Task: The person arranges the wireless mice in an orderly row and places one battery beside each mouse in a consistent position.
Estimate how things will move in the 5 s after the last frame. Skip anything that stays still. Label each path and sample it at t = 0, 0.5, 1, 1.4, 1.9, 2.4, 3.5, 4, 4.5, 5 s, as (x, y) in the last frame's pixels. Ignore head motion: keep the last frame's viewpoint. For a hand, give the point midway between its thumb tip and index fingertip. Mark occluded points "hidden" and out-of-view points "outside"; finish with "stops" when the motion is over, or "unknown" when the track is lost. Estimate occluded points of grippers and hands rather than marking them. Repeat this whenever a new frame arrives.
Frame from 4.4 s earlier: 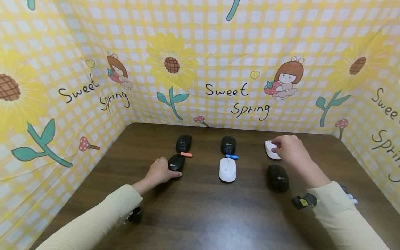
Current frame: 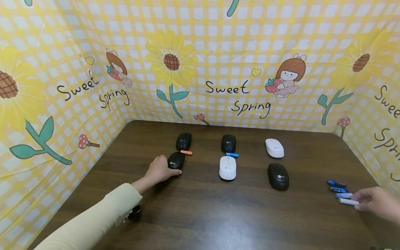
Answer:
pale gray battery: (349, 202) (349, 202) (345, 195) (342, 189) (328, 176) (316, 165) (284, 160) (281, 161) stops

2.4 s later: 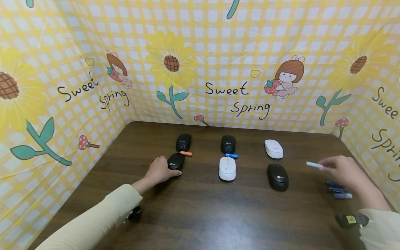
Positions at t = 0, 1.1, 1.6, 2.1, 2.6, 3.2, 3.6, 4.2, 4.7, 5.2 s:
pale gray battery: (314, 165) (284, 160) (280, 162) stops
right hand: (310, 166) (280, 162) (276, 163) (274, 162) (274, 163) (274, 163) (274, 162) (274, 162) (277, 161) (286, 157)

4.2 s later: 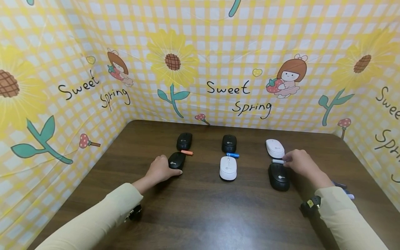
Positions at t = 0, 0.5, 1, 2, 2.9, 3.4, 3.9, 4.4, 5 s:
light blue and white battery: (351, 197) (351, 197) (351, 197) (351, 197) (351, 197) (345, 197) stops
right hand: (275, 162) (278, 161) (288, 157) (321, 164) (344, 191) (343, 197) (343, 198) (339, 196) (339, 197)

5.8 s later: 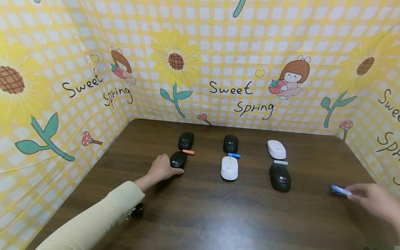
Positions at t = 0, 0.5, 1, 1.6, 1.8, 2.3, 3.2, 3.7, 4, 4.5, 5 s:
light blue and white battery: (341, 190) (330, 182) (298, 173) (251, 176) (237, 176) (205, 181) (179, 181) stops
right hand: (337, 192) (325, 183) (294, 176) (248, 177) (234, 178) (204, 183) (179, 184) stops

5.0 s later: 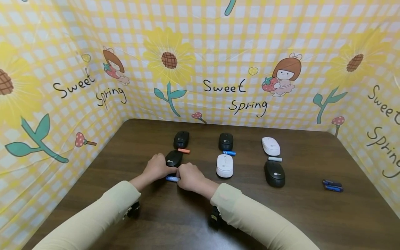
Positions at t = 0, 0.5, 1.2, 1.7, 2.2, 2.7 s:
right hand: (173, 181) (173, 181) (172, 182) (172, 182) (173, 183) (181, 176)

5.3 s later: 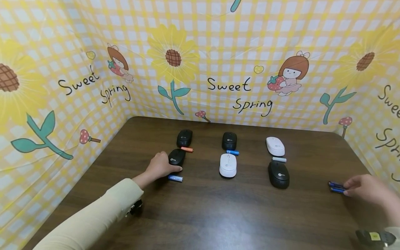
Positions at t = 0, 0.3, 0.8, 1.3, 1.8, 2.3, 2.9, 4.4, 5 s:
dark blue battery: hidden hidden hidden hidden (331, 185) (314, 174) (277, 173) (228, 184) (227, 183)

